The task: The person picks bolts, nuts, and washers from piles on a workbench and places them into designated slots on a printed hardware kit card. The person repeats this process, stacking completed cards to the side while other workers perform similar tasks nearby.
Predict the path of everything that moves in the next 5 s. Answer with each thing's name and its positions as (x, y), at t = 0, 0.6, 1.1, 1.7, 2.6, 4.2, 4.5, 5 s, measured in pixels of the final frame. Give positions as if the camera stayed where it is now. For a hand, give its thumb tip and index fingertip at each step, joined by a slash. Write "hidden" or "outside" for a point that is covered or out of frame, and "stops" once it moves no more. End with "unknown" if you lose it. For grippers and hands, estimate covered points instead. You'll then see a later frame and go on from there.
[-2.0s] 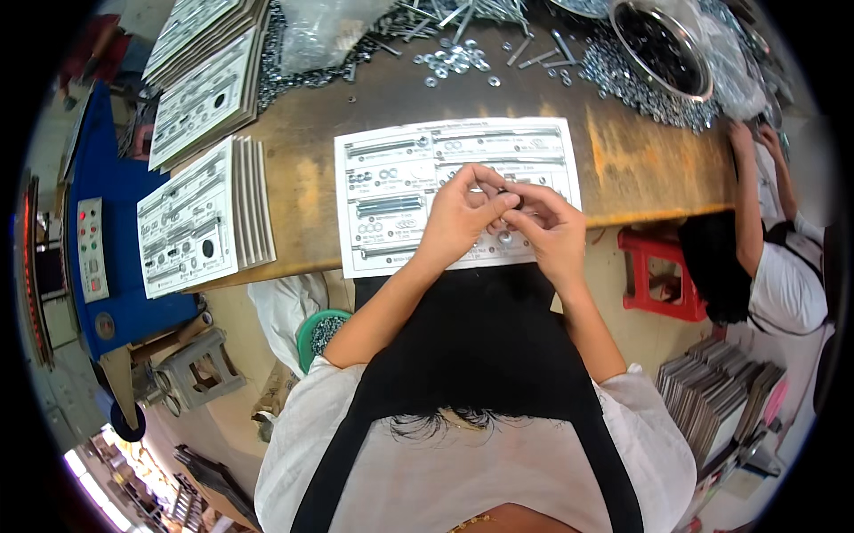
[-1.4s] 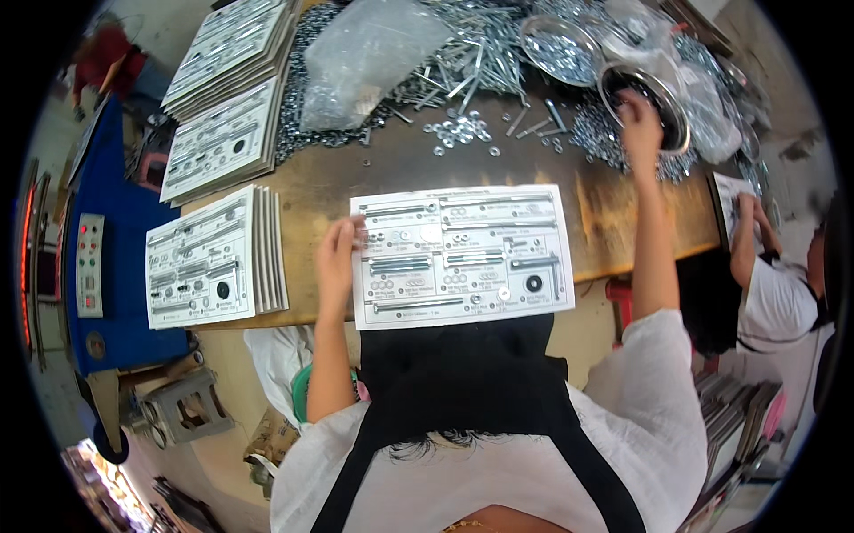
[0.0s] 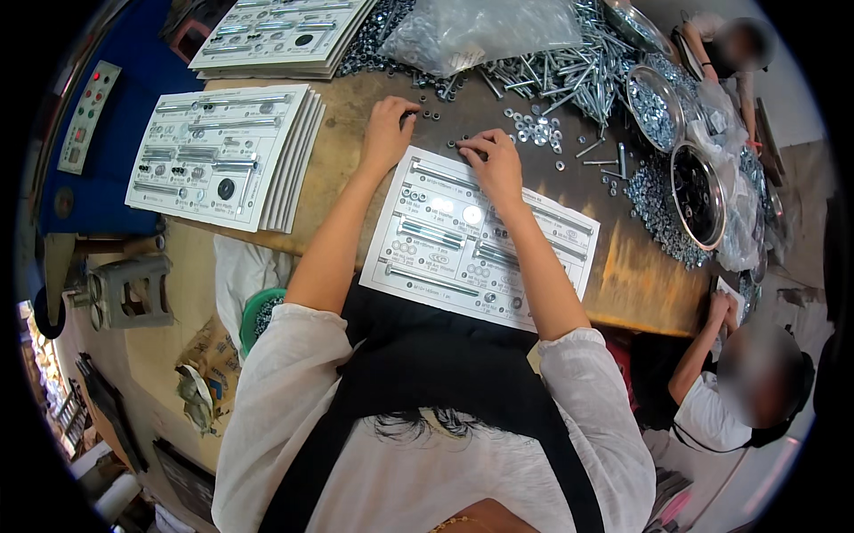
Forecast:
small dark lock nuts: (458, 145) (489, 146) (484, 152) (509, 203) stops
small dark lock nuts: hidden hidden (404, 116) (406, 117) (404, 117) (394, 245) (399, 248) hidden
left hand: (412, 118)/(415, 109) (414, 116)/(418, 111) (411, 114)/(417, 111) (412, 116)/(419, 112) (413, 121)/(409, 114) (391, 244)/(388, 231) (396, 252)/(394, 242) (446, 232)/(449, 214)
right hand: (466, 151)/(464, 146) (494, 148)/(495, 137) (487, 158)/(489, 145) (513, 208)/(511, 198) (510, 232)/(514, 219) (419, 220)/(423, 208) (407, 253)/(411, 243) (515, 175)/(514, 165)

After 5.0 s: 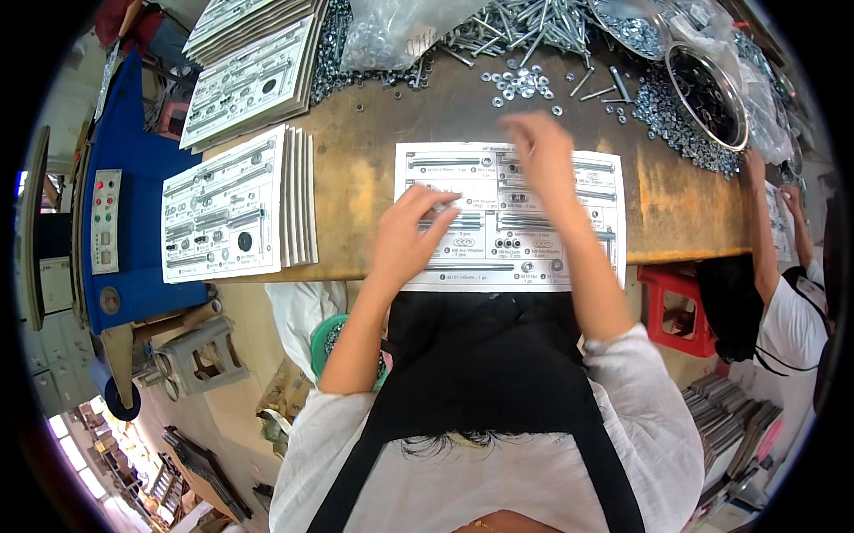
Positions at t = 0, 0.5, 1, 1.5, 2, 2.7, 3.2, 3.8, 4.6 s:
small silver washers: hidden hidden hidden (521, 85) (526, 118) (546, 113) (567, 152) (596, 166) hidden
left hand: (458, 214)/(456, 196) (516, 88)/(516, 86) (513, 110)/(509, 105) (504, 103)/(499, 94) (516, 125)/(509, 115) (536, 121)/(535, 112) (552, 166)/(562, 147) (588, 179)/(588, 166) (525, 127)/(514, 119)
right hand: (509, 135)/(504, 125) (534, 103)/(532, 87) (533, 103)/(536, 100) (539, 92)/(539, 84) (540, 116)/(539, 108) (547, 123)/(548, 109) (563, 152)/(558, 140) (637, 191)/(631, 180) (553, 136)/(553, 124)

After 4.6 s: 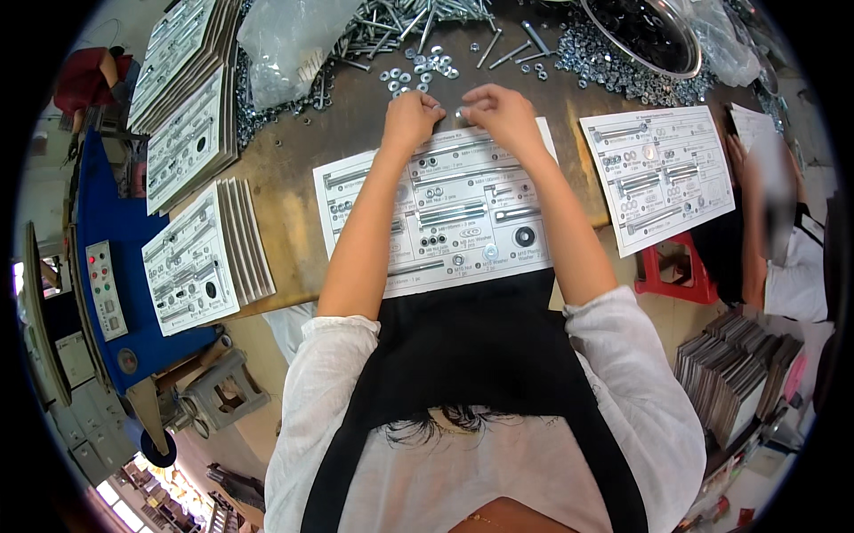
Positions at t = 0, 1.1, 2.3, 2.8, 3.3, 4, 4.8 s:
small silver washers: (454, 112) (470, 232) stops
small silver washers: hidden hidden (395, 120) (382, 117) (383, 119) (388, 124) (393, 247)
left hand: (443, 112)/(432, 107) (465, 239)/(464, 224) (372, 121)/(374, 111) (366, 111)/(366, 97) (380, 125)/(379, 112) (386, 132)/(383, 120) (342, 252)/(332, 247)
right hand: (466, 116)/(466, 104) (483, 237)/(484, 224) (413, 111)/(416, 108) (390, 113)/(390, 107) (392, 119)/(392, 104) (404, 104)/(395, 97) (567, 165)/(568, 146)

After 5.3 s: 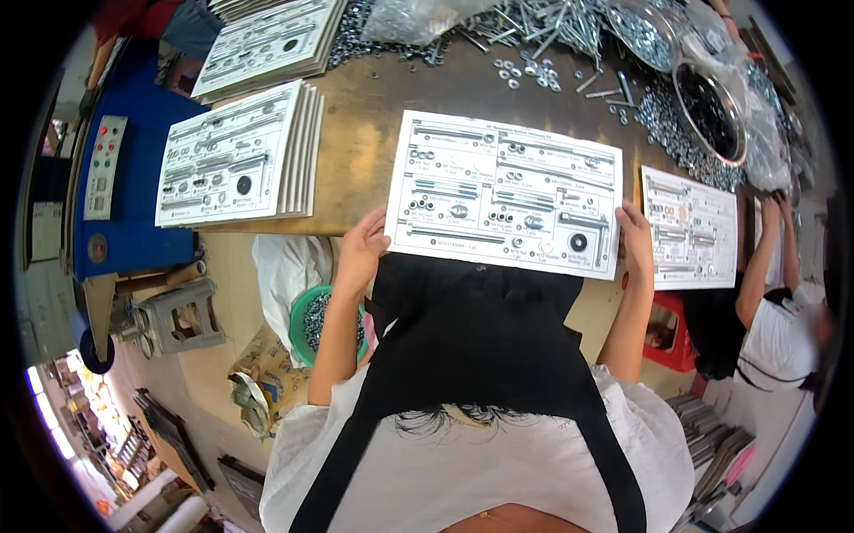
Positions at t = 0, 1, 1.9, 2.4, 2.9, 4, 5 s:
printed hardware kit card: (507, 195) (232, 148) (221, 155) (221, 155) (221, 155) hidden hidden
printed hardware kit card: (690, 231) (690, 231) (690, 231) (674, 227) (661, 238) (484, 197) (484, 197)
left hand: (388, 242)/(391, 207) (150, 212)/(154, 182) (143, 217)/(140, 204) (618, 285)/(613, 288) (611, 261)/(601, 274) (344, 205)/(345, 213) (502, 124)/(512, 111)
right hand: (618, 212)/(611, 205) (312, 114)/(313, 106) (625, 152)/(626, 135) (694, 284)/(699, 284) (700, 306)/(701, 300) (637, 157)/(630, 144) (553, 99)/(551, 90)

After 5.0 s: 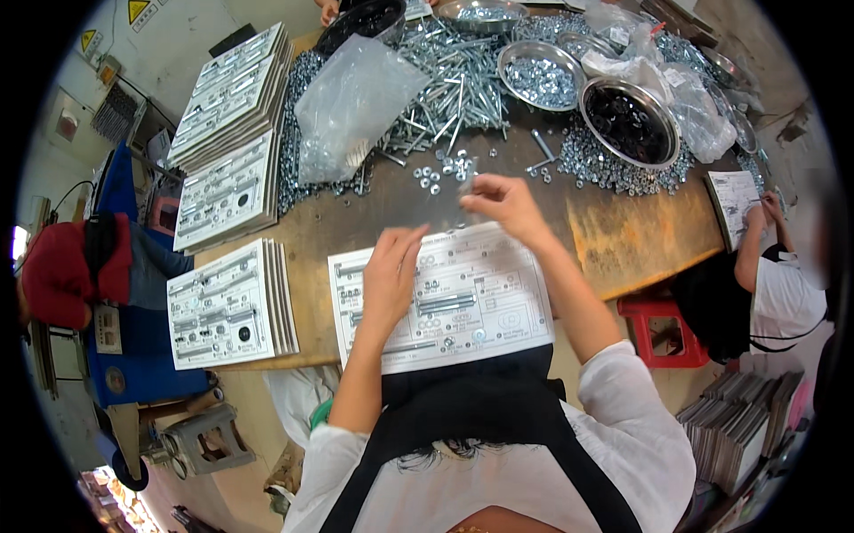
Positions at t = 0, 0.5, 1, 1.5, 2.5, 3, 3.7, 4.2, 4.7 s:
long silver bolt: (470, 183) (465, 246) (475, 266) stops
long silver bolt: hidden hidden hidden (362, 176) (468, 245) stops
short thick silver bolt: (543, 144) (543, 144) (543, 144) (543, 144) (543, 144) (543, 144) (492, 200) (517, 293) (504, 296)
left hand: (419, 248)/(425, 231) (438, 262)/(443, 250) (449, 274)/(456, 266) (360, 190)/(347, 188) (425, 255)/(421, 251) (428, 258)/(426, 250) (449, 259)/(459, 238) (500, 305)/(510, 291) (495, 299)/(502, 284)
right hand: (463, 198)/(462, 188) (492, 245)/(482, 232) (502, 266)/(495, 259) (447, 182)/(437, 175) (519, 237)/(515, 230) (515, 232)/(511, 223) (508, 204)/(507, 190) (524, 305)/(531, 286) (611, 160)/(611, 150)

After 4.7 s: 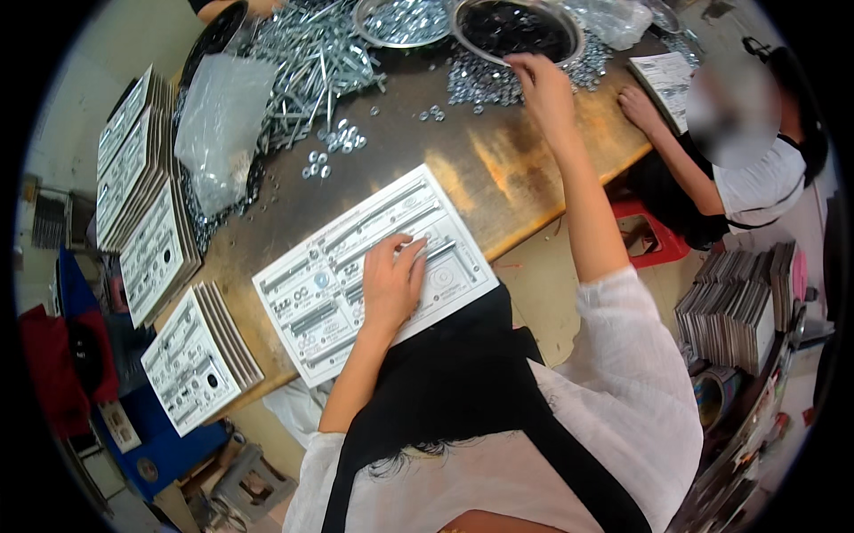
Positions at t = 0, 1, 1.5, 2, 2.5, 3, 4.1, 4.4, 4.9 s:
large black plastic washer: hidden (393, 242) (380, 256) (427, 260) (446, 275) (440, 278) stops
left hand: (423, 261)/(423, 243) (378, 265)/(377, 253) (373, 255)/(369, 250) (347, 282)/(352, 273) (331, 294)/(339, 289) (238, 226)/(229, 221) (251, 214)/(243, 203) (250, 216)/(242, 205) (274, 203)/(269, 196)
right hand: (513, 75)/(509, 64) (405, 243)/(396, 216) (394, 262)/(386, 235) (432, 256)/(427, 245) (453, 270)/(453, 261) (372, 190)/(367, 184) (353, 244)/(346, 237) (323, 220)/(317, 213) (282, 203)/(280, 192)

